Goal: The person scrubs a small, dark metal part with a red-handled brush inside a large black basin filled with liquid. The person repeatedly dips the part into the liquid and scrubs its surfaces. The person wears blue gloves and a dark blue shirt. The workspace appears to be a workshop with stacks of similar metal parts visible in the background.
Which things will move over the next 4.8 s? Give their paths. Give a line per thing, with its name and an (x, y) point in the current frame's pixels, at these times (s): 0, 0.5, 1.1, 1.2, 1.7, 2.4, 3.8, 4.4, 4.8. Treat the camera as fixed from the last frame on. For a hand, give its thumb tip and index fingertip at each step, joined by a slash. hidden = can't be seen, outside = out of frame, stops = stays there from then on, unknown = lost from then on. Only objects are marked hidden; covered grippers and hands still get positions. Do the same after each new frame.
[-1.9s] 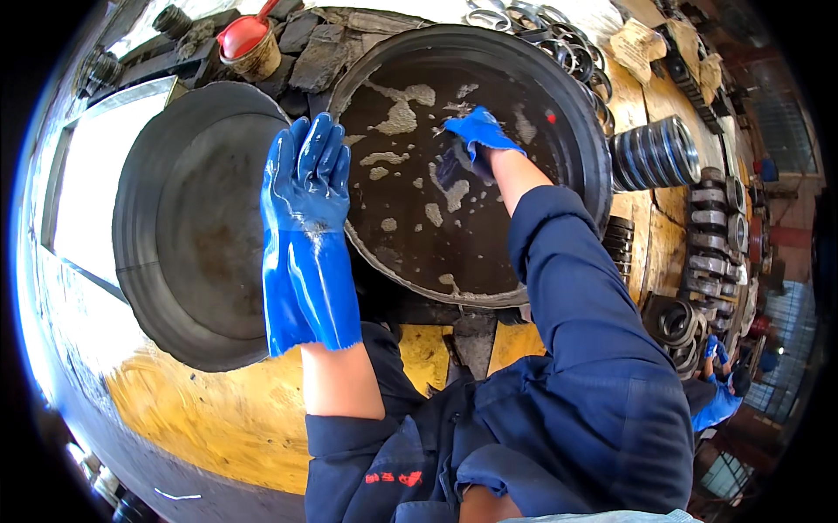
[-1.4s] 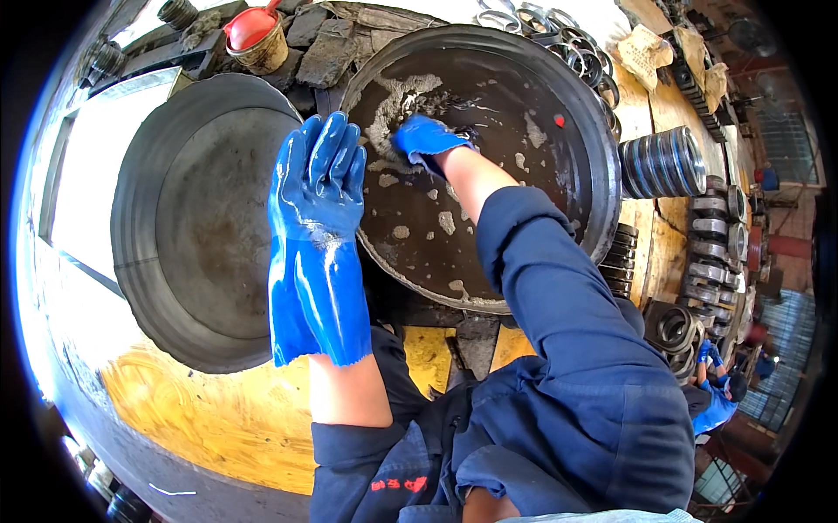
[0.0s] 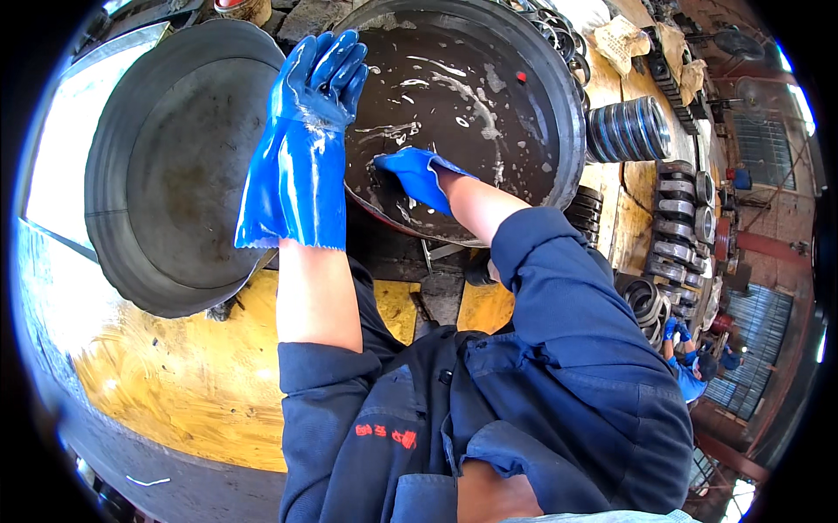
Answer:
red-tipped scrubbing brush: (521, 78) (521, 78) (521, 78) (521, 78) hidden hidden (526, 157) (480, 160) (480, 134)
dark curved metal part: hidden (390, 193) (467, 163) (468, 163) (424, 152) (418, 158) (408, 138) (369, 150) (389, 139)
left hand: (303, 42)/(329, 33) (317, 43)/(339, 36) (474, 134)/(453, 141) (461, 143)/(440, 151) (431, 150)/(418, 143) (432, 166)/(399, 155) (412, 158)/(397, 139) (381, 167)/(373, 134) (387, 181)/(353, 136)
right hand: (384, 162)/(378, 173) (387, 169)/(384, 173) (471, 166)/(459, 178) (478, 182)/(469, 197) (405, 199)/(403, 174) (498, 79)/(509, 96) (535, 145)/(523, 139) (447, 149)/(439, 151) (462, 118)/(452, 133)

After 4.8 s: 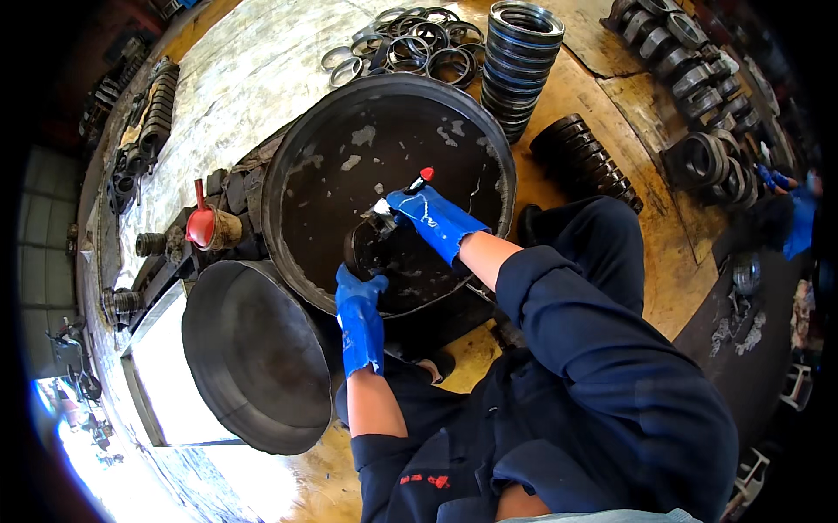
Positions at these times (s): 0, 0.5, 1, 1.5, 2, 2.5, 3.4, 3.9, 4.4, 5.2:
red-tipped scrubbing brush: (399, 199) (404, 207) (372, 208) (424, 200) (389, 268) (388, 250) (368, 269) (382, 258) (378, 253) (372, 253)
dark curved metal part: (363, 248) (354, 243) (350, 250) (352, 239) (351, 255) stops
left hand: (382, 278)/(342, 265) (366, 271)/(347, 259) (371, 272)/(353, 259) (348, 245)/(357, 247) (324, 256)/(336, 250) (334, 280)/(324, 257) (328, 253)/(346, 255) (346, 264)/(344, 250) (341, 279)/(331, 260) (344, 289)/(333, 257)
right hand: (385, 195)/(391, 210) (399, 209)/(400, 217) (361, 210)/(367, 219) (415, 204)/(420, 210) (378, 273)/(384, 281) (383, 241)/(376, 248) (367, 282)/(361, 269) (397, 263)/(398, 253) (372, 253)/(365, 254) (384, 274)/(391, 273)

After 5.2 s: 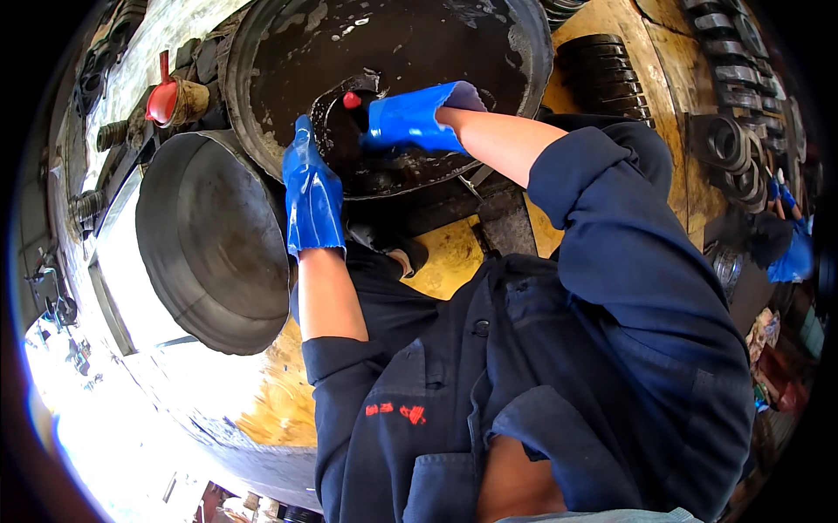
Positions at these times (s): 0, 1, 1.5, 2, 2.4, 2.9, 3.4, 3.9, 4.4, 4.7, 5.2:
red-tipped scrubbing brush: (360, 119) (367, 113) (386, 126) (375, 135) (394, 101) (377, 65) (428, 43) (404, 37) (405, 37) (368, 44) (415, 51)
dark curved metal part: (327, 120) (331, 121) (333, 121) (324, 124) (323, 124) (324, 123) (367, 96) (360, 104) (364, 103) (348, 123) (352, 127)
left hand: (318, 161)/(309, 122) (313, 151)/(312, 122) (313, 121)/(328, 118) (314, 153)/(310, 121) (301, 132)/(311, 131) (299, 124)/(318, 115) (374, 111)/(354, 100) (382, 125)/(363, 108) (385, 127)/(359, 108) (378, 132)/(353, 108) (374, 90)/(382, 92)
right hand: (369, 147)/(378, 147) (376, 119)/(374, 109) (374, 131)/(378, 139) (370, 144)/(372, 151) (385, 116)/(387, 124) (369, 63)/(371, 75) (420, 39)/(422, 53) (394, 32)/(396, 47) (397, 37)/(402, 47) (355, 48)/(354, 55) (409, 53)/(408, 57)

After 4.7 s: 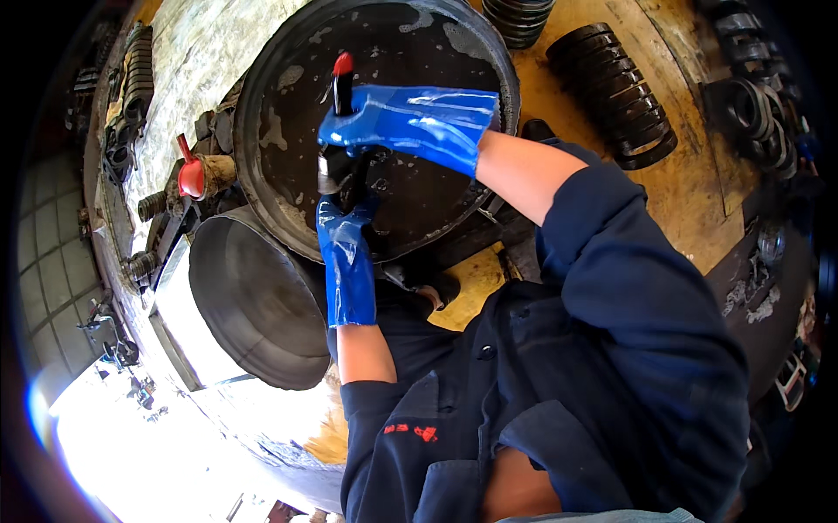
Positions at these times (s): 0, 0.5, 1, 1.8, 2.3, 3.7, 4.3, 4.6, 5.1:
red-tipped scrubbing brush: (339, 126) (396, 105) (386, 80) (357, 89) (380, 95) (334, 161) (383, 156) (382, 175) (381, 171)
dark curved metal part: (348, 192) (353, 195) (366, 168) (358, 181) (346, 168) (332, 205) (336, 175) (341, 168) (351, 185)
left hand: (376, 197)/(352, 175) (365, 156)/(375, 155) (376, 176)/(372, 166) (382, 197)/(364, 179) (364, 192)/(339, 180) (349, 200)/(342, 184) (351, 197)/(332, 187) (361, 191)/(341, 176) (341, 179)/(343, 182)
right hand: (326, 137)/(332, 136) (390, 110)/(392, 111) (372, 89)/(375, 101) (344, 100)/(361, 110) (371, 99)/(382, 110) (327, 160)/(337, 172) (377, 163)/(383, 151) (380, 182)/(364, 170) (381, 197)/(390, 203)

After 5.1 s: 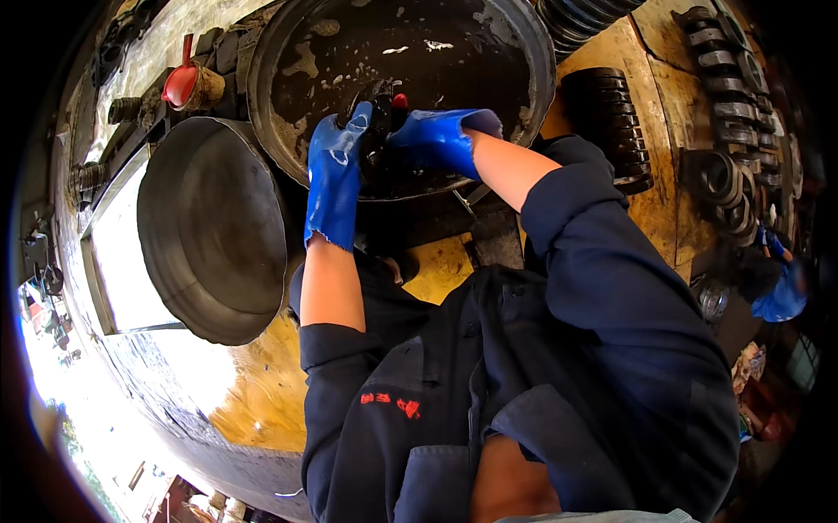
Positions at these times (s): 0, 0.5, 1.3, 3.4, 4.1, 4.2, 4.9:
red-tipped scrubbing brush: (397, 120) (406, 102) (436, 81) (417, 59) (440, 63) (442, 64) (408, 73)
dark curved metal part: (369, 120) (343, 124) (359, 105) (374, 120) (360, 114) (360, 116) (355, 111)
left hand: (367, 108)/(357, 117) (306, 109)/(346, 105) (370, 122)/(356, 111) (389, 153)/(377, 128) (373, 150)/(356, 127) (371, 149)/(355, 127) (363, 133)/(339, 122)
right hand: (388, 145)/(393, 155) (377, 96)/(372, 104) (425, 78)/(427, 91) (406, 57)/(416, 72) (438, 60)/(432, 72) (439, 64)/(433, 74) (400, 71)/(395, 83)

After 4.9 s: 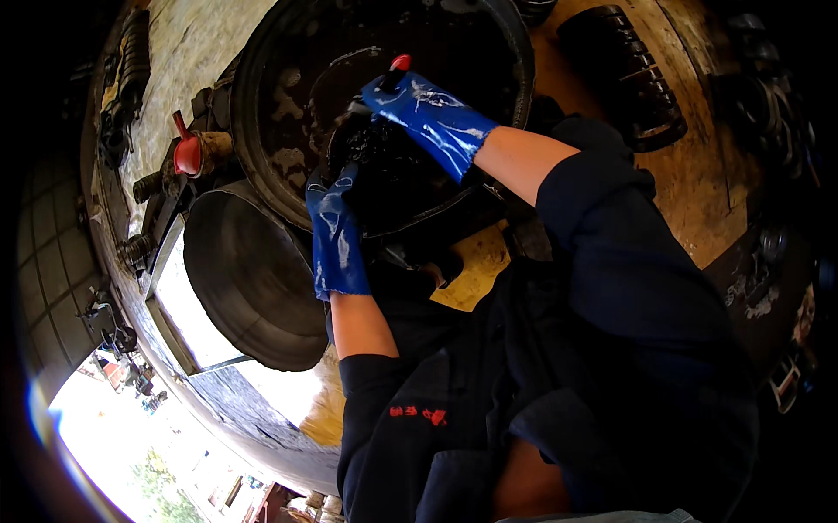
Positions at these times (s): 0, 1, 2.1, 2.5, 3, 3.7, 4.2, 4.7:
red-tipped scrubbing brush: (376, 92) (410, 83) (385, 62) (359, 78) (372, 91) (346, 110) (402, 87) (378, 147)
dark curved metal part: (340, 146) (350, 168) (343, 153) (336, 153) (330, 150) (328, 164) (336, 146) (337, 147)
left hand: (353, 168)/(332, 160) (362, 139)/(346, 139) (369, 183)/(347, 162) (361, 180)/(340, 161) (357, 174)/(343, 158) (350, 173)/(334, 161) (353, 172)/(332, 159) (359, 161)/(344, 150)
right hand: (366, 95)/(368, 106) (399, 97)/(400, 105) (367, 65)/(383, 78) (351, 78)/(366, 92) (365, 100)/(365, 108) (347, 107)/(351, 116) (395, 85)/(400, 96) (383, 157)/(362, 145)

